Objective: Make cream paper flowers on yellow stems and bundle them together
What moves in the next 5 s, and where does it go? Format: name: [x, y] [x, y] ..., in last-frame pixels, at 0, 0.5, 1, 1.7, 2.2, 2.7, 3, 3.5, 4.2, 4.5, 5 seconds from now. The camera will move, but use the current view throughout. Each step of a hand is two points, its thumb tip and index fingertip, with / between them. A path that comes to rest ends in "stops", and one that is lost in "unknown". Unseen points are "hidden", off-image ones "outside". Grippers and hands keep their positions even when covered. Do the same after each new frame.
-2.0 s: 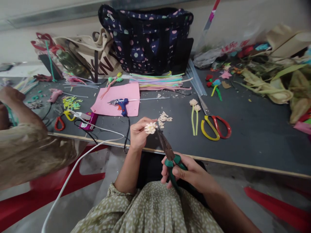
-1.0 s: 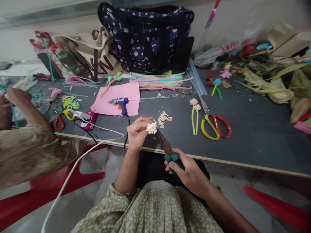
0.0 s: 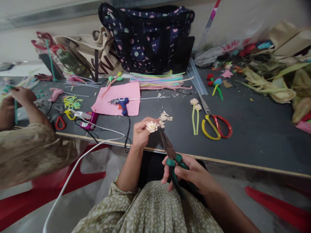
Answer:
green-handled pliers: [173, 157] [173, 157] [173, 159] [173, 159] [173, 158] [173, 158] [173, 157] [175, 156] [183, 151] [182, 139] [176, 138]
cream paper flower on yellow stem: [152, 127] [153, 129] [153, 130] [153, 129] [153, 131] [155, 130] [155, 130] [157, 130] [155, 121] [153, 112] [161, 104]
left hand: [156, 127]/[158, 128] [156, 129]/[158, 130] [156, 130]/[159, 132] [157, 128]/[158, 131] [157, 129]/[159, 132] [156, 129]/[157, 130] [156, 128]/[157, 130] [156, 130]/[157, 129] [157, 123]/[155, 121] [156, 112]/[153, 111] [165, 101]/[160, 102]
right hand: [176, 169]/[166, 163] [178, 170]/[167, 165] [178, 172]/[166, 164] [176, 170]/[167, 165] [175, 169]/[168, 162] [174, 166]/[169, 162] [174, 166]/[168, 161] [174, 162]/[171, 158] [182, 159]/[177, 151] [186, 145]/[184, 136] [177, 144]/[175, 133]

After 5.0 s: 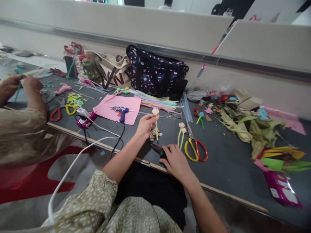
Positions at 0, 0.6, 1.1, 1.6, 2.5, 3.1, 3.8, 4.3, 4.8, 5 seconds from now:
cream paper flower on yellow stem: [156, 119] [166, 116] [172, 122] [171, 121] [170, 120] [173, 118] [173, 117] [175, 110] stops
cream paper flower on yellow stem: [180, 133] [180, 133] [180, 133] [180, 133] [180, 122] [179, 112] [182, 116] [182, 106] [176, 104] [180, 105]
left hand: [159, 117]/[155, 117] [169, 110]/[165, 111] [174, 120]/[171, 118] [172, 121]/[170, 120] [172, 120]/[170, 120] [173, 121]/[172, 121] [174, 119]/[174, 119] [177, 113]/[175, 113] stops
right hand: [162, 157]/[162, 147] [190, 212]/[169, 213] unknown

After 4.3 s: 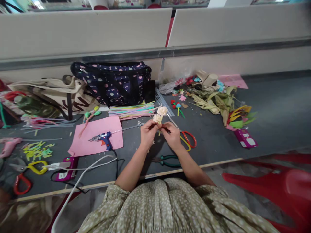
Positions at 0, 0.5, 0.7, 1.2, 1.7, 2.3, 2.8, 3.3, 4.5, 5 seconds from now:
cream paper flower on yellow stem: [161, 116] [155, 116] [158, 114] [160, 116] [164, 115] [168, 119] [169, 117] [166, 119] [166, 117] [164, 116]
cream paper flower on yellow stem: [172, 132] [172, 132] [172, 132] [169, 127] [169, 120] [169, 120] [170, 119] [171, 119] [168, 122] [168, 122]
left hand: [161, 125]/[159, 125] [159, 125]/[158, 126] [160, 125]/[158, 126] [163, 126]/[161, 127] [165, 128]/[163, 128] stops
right hand: [162, 128]/[160, 128] [176, 127]/[174, 128] [178, 132]/[178, 134] [173, 129]/[172, 131] [171, 124]/[169, 124] [169, 125]/[168, 123] [169, 123]/[168, 123] [170, 123]/[169, 123] [170, 126]/[168, 125] [169, 127]/[168, 126]

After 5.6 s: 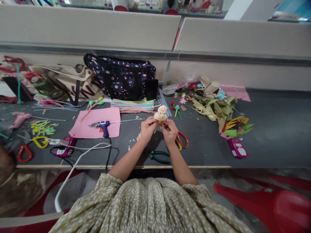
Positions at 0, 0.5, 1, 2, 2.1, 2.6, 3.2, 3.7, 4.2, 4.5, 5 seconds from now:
cream paper flower on yellow stem: [162, 114] [163, 113] [162, 114] [168, 117] [167, 117] [164, 117] [164, 116] [163, 115] [161, 113] [162, 109] [164, 108]
cream paper flower on yellow stem: [164, 120] [165, 120] [169, 117] [173, 122] [172, 122] [168, 123] [167, 122] [167, 122] [166, 119] stops
left hand: [160, 122]/[160, 122] [161, 122]/[160, 122] [162, 125]/[162, 125] [161, 122]/[161, 121] [161, 121]/[161, 120] [161, 119]/[159, 119] [161, 123]/[163, 123] [162, 121]/[162, 122] [160, 122]/[161, 120] [161, 120]/[155, 114] [160, 119]/[160, 122]

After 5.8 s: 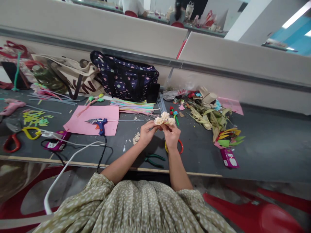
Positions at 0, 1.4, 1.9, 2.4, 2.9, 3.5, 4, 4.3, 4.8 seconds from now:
cream paper flower on yellow stem: [158, 123] [155, 113] [156, 114] [158, 118] [161, 122] [163, 123] [159, 123] [161, 121] [153, 126]
cream paper flower on yellow stem: [165, 118] [157, 108] [160, 109] [162, 112] [166, 121] [170, 122] [162, 120] [165, 116] [156, 135]
cream paper flower on yellow stem: [170, 123] [161, 111] [164, 113] [166, 118] [168, 122] [172, 124] [165, 123] [166, 121] [161, 129]
left hand: [160, 127]/[161, 128] [159, 120]/[158, 118] [160, 122]/[159, 119] [160, 124]/[159, 123] [162, 129]/[161, 128] [162, 129]/[163, 128] [160, 129]/[160, 130] [161, 129]/[161, 131] [155, 132]/[154, 130]
right hand: [162, 125]/[162, 123] [162, 128]/[161, 127] [158, 130]/[156, 131] [163, 127]/[162, 123] [161, 127]/[162, 126] [163, 127]/[164, 128] [162, 128]/[160, 128] [164, 123]/[163, 124] [170, 121]/[169, 123]

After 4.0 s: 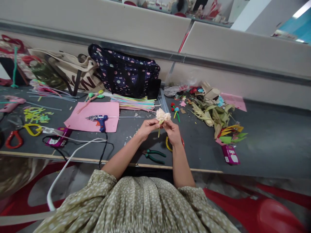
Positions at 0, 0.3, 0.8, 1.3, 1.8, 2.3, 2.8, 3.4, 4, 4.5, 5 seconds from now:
cream paper flower on yellow stem: [160, 119] [162, 117] [154, 123] [152, 131] [156, 136] [158, 118] [157, 118] [155, 120] [157, 122] stops
cream paper flower on yellow stem: [162, 116] [165, 112] [156, 131] [158, 129] [166, 132] [164, 112] [161, 112] [159, 114] [161, 115] [163, 117] [160, 118]
cream paper flower on yellow stem: [166, 119] [167, 118] [162, 125] [160, 130] [167, 134] [165, 116] [162, 117] [161, 118] [164, 119] [164, 122] [164, 122]
left hand: [161, 125]/[160, 127] [161, 126]/[161, 128] [156, 129]/[155, 127] [152, 140]/[153, 138] [155, 146]/[155, 142] [159, 126]/[158, 125] [157, 125]/[156, 125] stops
right hand: [163, 124]/[161, 124] [165, 120]/[164, 121] [171, 117]/[170, 119] [157, 140]/[158, 133] [156, 144]/[156, 142] [159, 123]/[161, 124] [158, 121]/[158, 121] [157, 123]/[158, 123] [158, 124]/[159, 125] [156, 126]/[158, 125] [155, 125]/[158, 125]

